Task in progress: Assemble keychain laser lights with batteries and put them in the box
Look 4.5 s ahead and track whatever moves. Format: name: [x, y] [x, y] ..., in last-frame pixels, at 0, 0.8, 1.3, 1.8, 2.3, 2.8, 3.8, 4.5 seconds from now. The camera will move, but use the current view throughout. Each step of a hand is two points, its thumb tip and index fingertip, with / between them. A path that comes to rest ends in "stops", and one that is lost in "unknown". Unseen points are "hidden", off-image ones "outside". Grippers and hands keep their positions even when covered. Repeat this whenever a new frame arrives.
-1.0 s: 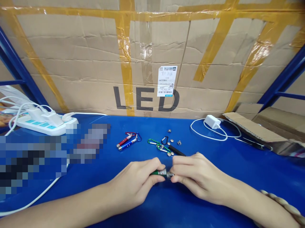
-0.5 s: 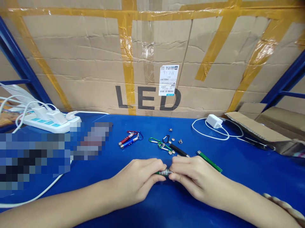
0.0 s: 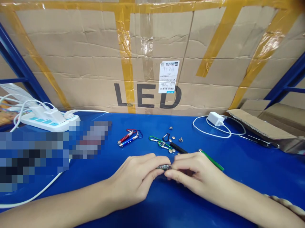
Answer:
green laser pointer: [162, 167] [163, 172] [165, 174] [161, 172] [162, 175] [157, 162] [163, 180] [159, 169]
silver end cap: [169, 167] [170, 172] [169, 173] [168, 172] [170, 175] [168, 162] [171, 182] [167, 168]
left hand: [160, 167]/[170, 170] [162, 172]/[168, 181] [164, 171]/[163, 184] [164, 172]/[168, 176] [164, 173]/[163, 183] [158, 165]/[168, 165] [163, 180]/[166, 192] [162, 170]/[164, 176]
right hand: [165, 171]/[172, 180] [174, 169]/[172, 179] [168, 172]/[174, 181] [163, 177]/[178, 180] [164, 184]/[177, 182] [166, 168]/[170, 158] [174, 179]/[176, 189] [161, 172]/[175, 173]

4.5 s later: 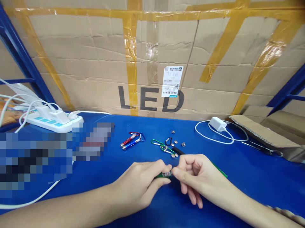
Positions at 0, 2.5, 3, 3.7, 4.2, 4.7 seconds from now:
green laser pointer: [163, 175] hidden hidden [158, 162] [159, 167] [163, 159]
red laser pointer: hidden hidden [268, 125] [242, 115] [168, 166] [163, 167]
silver end cap: [171, 174] hidden hidden [167, 159] [170, 169] [174, 159]
right hand: [165, 178]/[178, 179] [280, 131]/[281, 131] [274, 128]/[278, 127] [247, 108]/[244, 115] [179, 171]/[182, 168] [176, 172]/[168, 149]

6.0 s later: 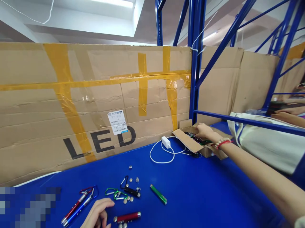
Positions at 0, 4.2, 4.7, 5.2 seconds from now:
red carabiner clip: hidden [195, 128] [191, 135] [194, 135]
right hand: [193, 132]/[193, 131] [191, 130]/[191, 131] [190, 131]/[190, 131] [191, 126]/[192, 125]

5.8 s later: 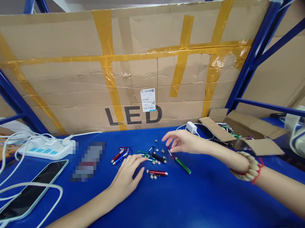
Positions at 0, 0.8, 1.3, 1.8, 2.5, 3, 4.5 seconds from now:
red laser pointer: [157, 173] [157, 173] [157, 173] [157, 173] [150, 175] [141, 166] [140, 176]
red carabiner clip: [172, 150] [158, 159] [149, 164] stops
left hand: [142, 166]/[148, 160] [134, 157]/[137, 147] [143, 169]/[147, 156] [150, 182]/[160, 178] [145, 174]/[149, 167] [143, 166]/[144, 163] [147, 178]/[146, 175]
right hand: [169, 152]/[162, 143] [140, 167]/[135, 155] [198, 124]/[198, 125] [187, 133]/[183, 132] [151, 176]/[146, 176] [156, 180]/[152, 174] [145, 177]/[144, 176]

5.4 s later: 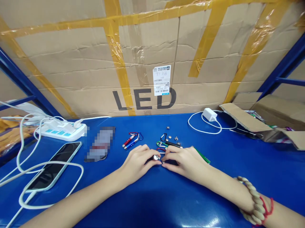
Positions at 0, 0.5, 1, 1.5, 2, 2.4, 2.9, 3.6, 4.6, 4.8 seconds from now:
red laser pointer: [153, 158] [153, 160] [153, 159] [152, 157] [154, 157] [155, 160] [154, 157] [153, 158] [149, 153] [149, 153]
silver button battery: hidden hidden hidden hidden [165, 163] [162, 158] hidden hidden hidden hidden
left hand: [162, 160]/[160, 157] [163, 163]/[160, 160] [161, 161]/[161, 157] [160, 158]/[160, 155] [162, 159]/[159, 157] [162, 163]/[163, 156] [160, 158]/[160, 156] [161, 159]/[158, 159] [155, 152]/[155, 150] [155, 153]/[155, 151]
right hand: [164, 164]/[162, 162] [164, 162]/[165, 160] [165, 162]/[161, 159] [164, 159]/[162, 157] [168, 164]/[165, 164] [164, 159]/[162, 157] [161, 158]/[159, 151] [163, 162]/[162, 161] [164, 147]/[158, 142] [164, 148]/[161, 145]

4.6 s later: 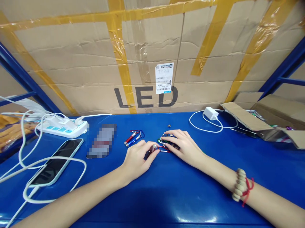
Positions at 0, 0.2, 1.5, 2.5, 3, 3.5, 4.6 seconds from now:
red laser pointer: [151, 150] [151, 150] [152, 151] [155, 154] [156, 155] stops
left hand: [157, 149]/[158, 147] [157, 150]/[158, 148] [159, 150]/[159, 149] [163, 155]/[161, 156] [165, 157]/[162, 156] stops
right hand: [166, 144]/[160, 140] [166, 145]/[163, 143] [166, 147]/[162, 143] [165, 149]/[164, 149] [167, 144]/[165, 144] [164, 154]/[160, 151] [168, 148]/[167, 149]

